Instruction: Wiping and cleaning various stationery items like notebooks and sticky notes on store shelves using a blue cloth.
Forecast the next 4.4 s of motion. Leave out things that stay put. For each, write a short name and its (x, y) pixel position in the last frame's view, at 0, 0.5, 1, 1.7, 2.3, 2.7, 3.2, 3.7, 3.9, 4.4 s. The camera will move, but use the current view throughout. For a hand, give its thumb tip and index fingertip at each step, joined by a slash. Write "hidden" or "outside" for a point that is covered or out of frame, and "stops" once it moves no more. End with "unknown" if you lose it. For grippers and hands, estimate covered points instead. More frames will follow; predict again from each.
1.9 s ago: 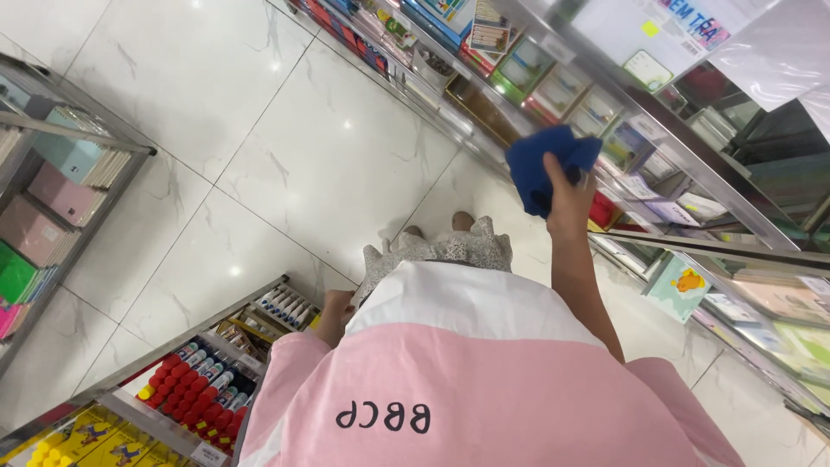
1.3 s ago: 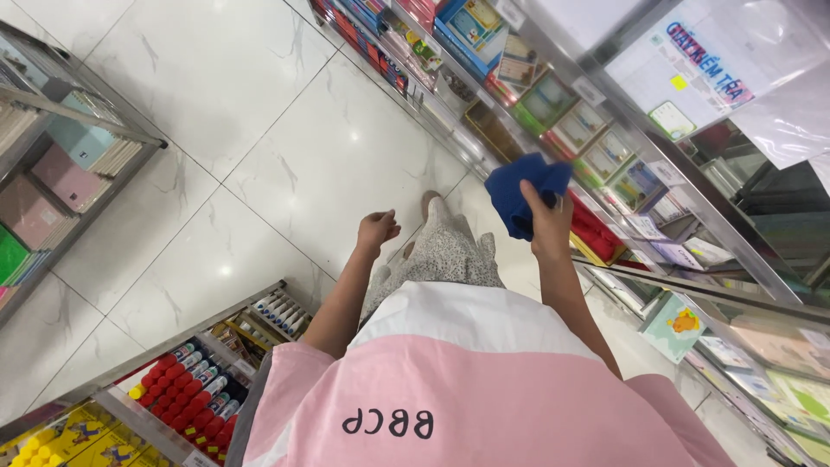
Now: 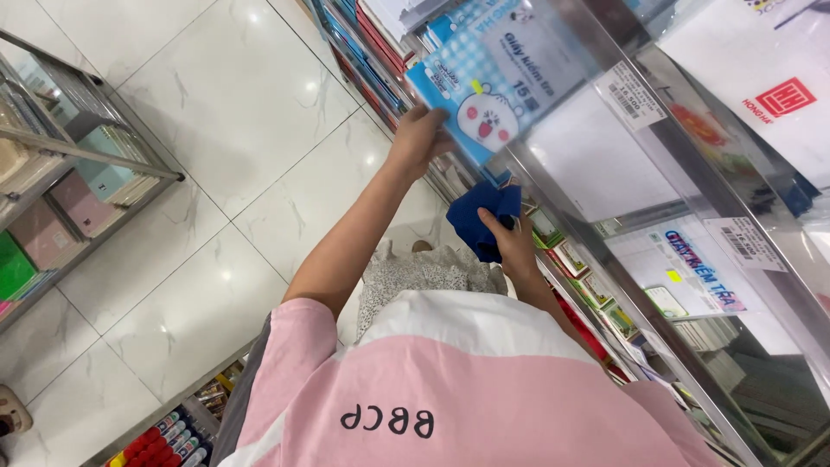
blue cleaning cloth: (482, 217) (472, 194) (482, 179) (494, 178) (415, 119) (468, 190) (489, 220) (486, 216) (486, 223) (442, 193)
blue checkered test paper pack with cartoon bear: (499, 80) (477, 82) (453, 118) (410, 127) (404, 139) (447, 84) (507, 62) (503, 51) (501, 48) (512, 39)
left hand: (446, 108)/(449, 111) (423, 114)/(428, 102) (393, 156)/(401, 139) (336, 175)/(343, 154) (347, 181)/(358, 160) (379, 140)/(384, 122) (474, 99)/(468, 116) (475, 79)/(479, 99) (468, 77)/(469, 96) (163, 192)/(120, 211)
right hand: (483, 212)/(489, 200) (503, 171)/(479, 159) (521, 153)/(486, 124) (524, 170)/(508, 150) (390, 160)/(398, 114) (463, 202)/(473, 177) (494, 225)/(506, 205) (491, 218)/(502, 200) (492, 224)/(502, 206) (449, 193)/(452, 178)

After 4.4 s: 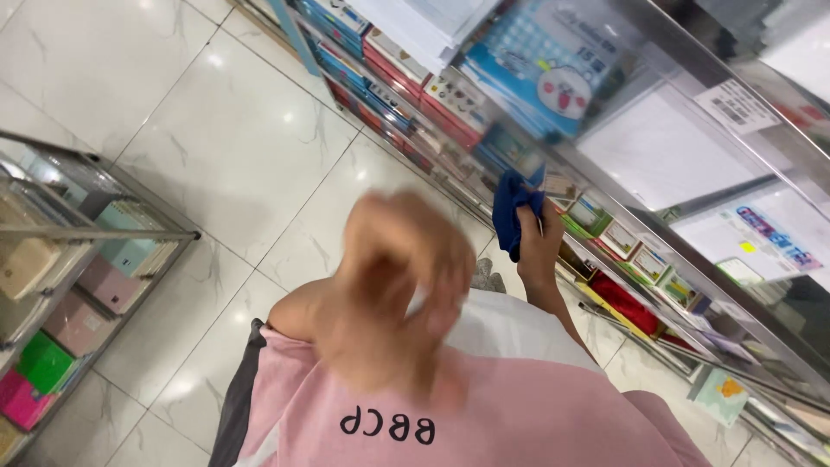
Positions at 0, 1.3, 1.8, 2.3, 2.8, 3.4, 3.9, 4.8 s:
blue cleaning cloth: (515, 208) (277, 78) (213, 10) outside outside outside outside outside
left hand: (433, 291)/(426, 321) outside/(36, 147) outside outside outside outside outside outside
right hand: (523, 206)/(522, 192) (279, 69)/(270, 54) (212, 0)/outside outside outside outside outside outside

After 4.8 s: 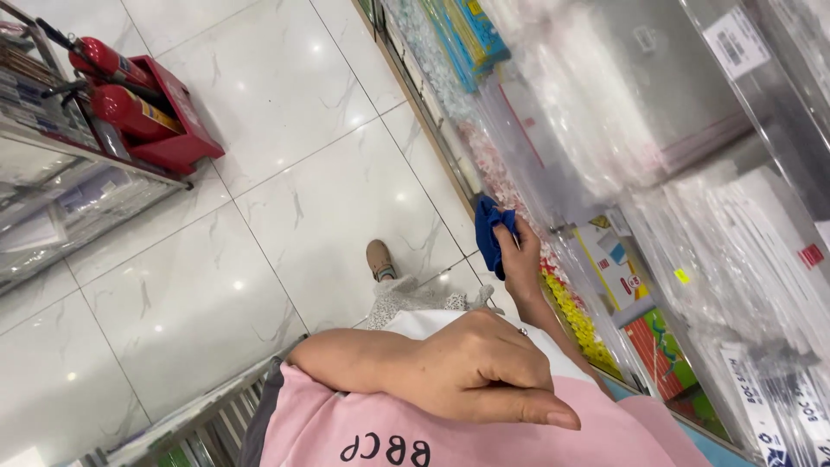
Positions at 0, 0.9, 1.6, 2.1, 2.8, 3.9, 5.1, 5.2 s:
blue cleaning cloth: (492, 233) (335, 88) outside outside outside outside outside outside
left hand: (553, 428)/(509, 409) (218, 40)/(219, 72) outside outside outside outside outside outside
right hand: (496, 225)/(493, 211) (334, 76)/(333, 67) outside outside outside outside outside outside

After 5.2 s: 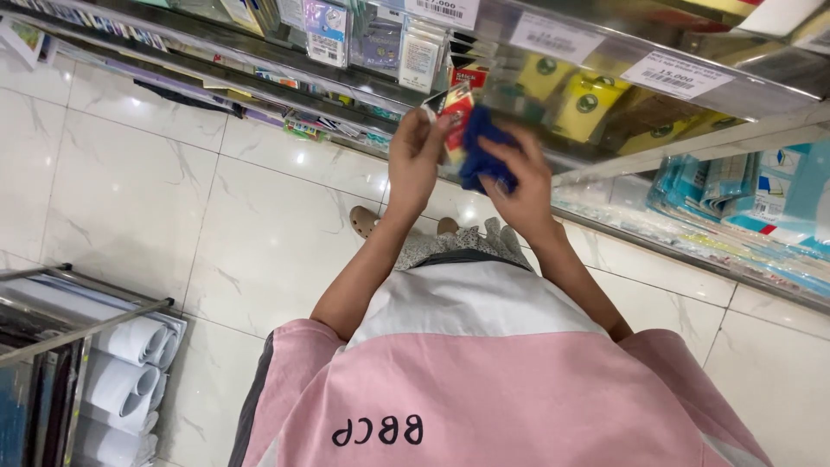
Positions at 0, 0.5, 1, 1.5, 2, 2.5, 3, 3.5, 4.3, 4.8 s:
blue cleaning cloth: (486, 149) (509, 170) (523, 161) (523, 161) (530, 168) (540, 172) (493, 144) (515, 159) (497, 162) (519, 159)
small red and yellow sticky note pack: (455, 122) (480, 136) (470, 86) (465, 92) stops
large yellow sticky note pad with blue label: hidden hidden hidden outside outside outside (444, 131) (427, 160) outside outside
left hand: (444, 124)/(442, 129) (468, 134)/(460, 134) (460, 84)/(444, 65) (470, 95)/(444, 86) outside (427, 9)/outside (458, 176)/(457, 162) (372, 173)/(385, 149) outside outside
right hand: (485, 175)/(492, 134) (492, 166)/(503, 144) (515, 159)/(528, 136) (516, 159)/(530, 134) (523, 171)/(534, 149) (555, 188)/(567, 163) (462, 215)/(475, 147) (520, 189)/(496, 116) (488, 174)/(506, 137) (514, 168)/(529, 136)

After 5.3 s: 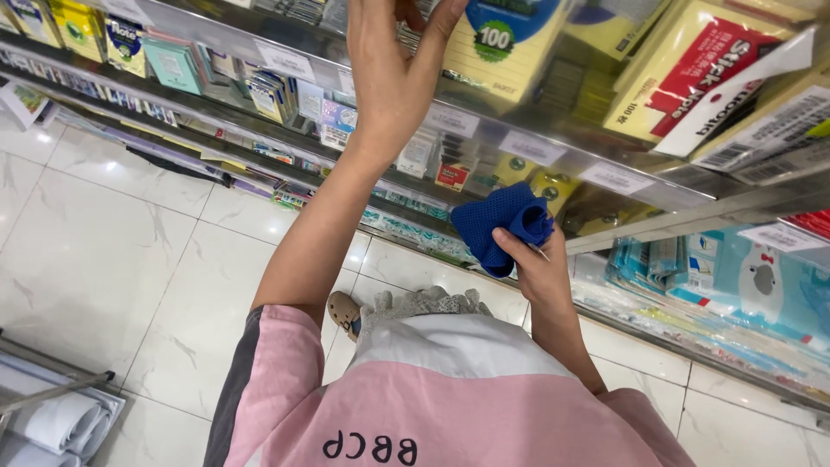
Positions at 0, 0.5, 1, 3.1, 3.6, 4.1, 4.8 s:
blue cleaning cloth: (501, 226) (499, 223) (475, 221) (397, 220) (415, 226) (418, 236) (421, 253)
large yellow sticky note pad with blue label: (501, 31) (488, 43) (488, 43) (488, 43) (488, 43) hidden hidden
right hand: (498, 234)/(508, 207) (498, 231)/(505, 208) (486, 234)/(492, 210) (387, 224)/(407, 203) (404, 229)/(427, 209) (412, 237)/(435, 219) (415, 254)/(433, 238)

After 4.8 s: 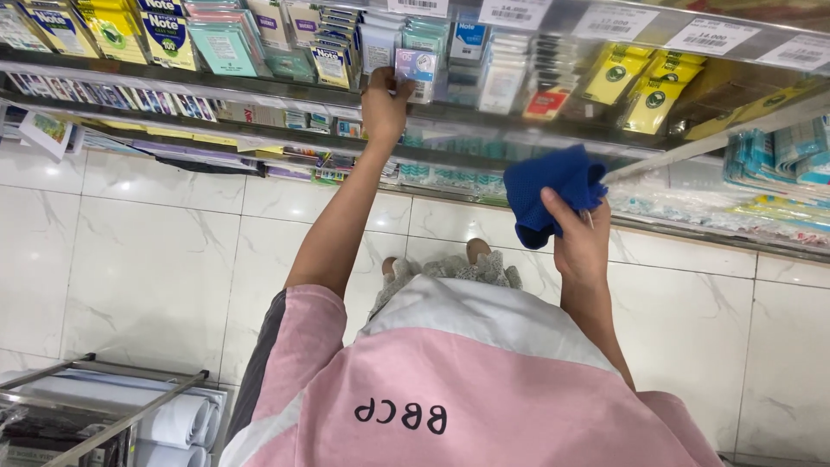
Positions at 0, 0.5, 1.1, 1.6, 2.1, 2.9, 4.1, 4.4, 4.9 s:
blue cleaning cloth: (552, 192) (551, 187) (479, 177) (501, 199) (515, 202) (518, 206) (502, 207) (496, 204) (437, 160)
small pastel pink and blue sticky note pack: (416, 74) (434, 103) (438, 127) (485, 176) (428, 68) stops
small yellow sticky note pack with navy label: (331, 66) (331, 66) (331, 66) (331, 66) (331, 66) (331, 66) (329, 64) (322, 64) (418, 156)
left hand: (410, 83)/(393, 72) (429, 108)/(425, 103) (430, 139)/(436, 137) (474, 183)/(465, 176) (420, 77)/(413, 66) (417, 76)/(406, 76) (351, 67)/(310, 53) (345, 68)/(311, 52) (434, 181)/(420, 148)
right hand: (548, 194)/(561, 174) (548, 193)/(561, 173) (474, 193)/(480, 169) (480, 197)/(489, 183) (507, 195)/(510, 186) (511, 201)/(515, 193) (494, 200)/(499, 188) (488, 198)/(492, 187) (425, 201)/(445, 142)

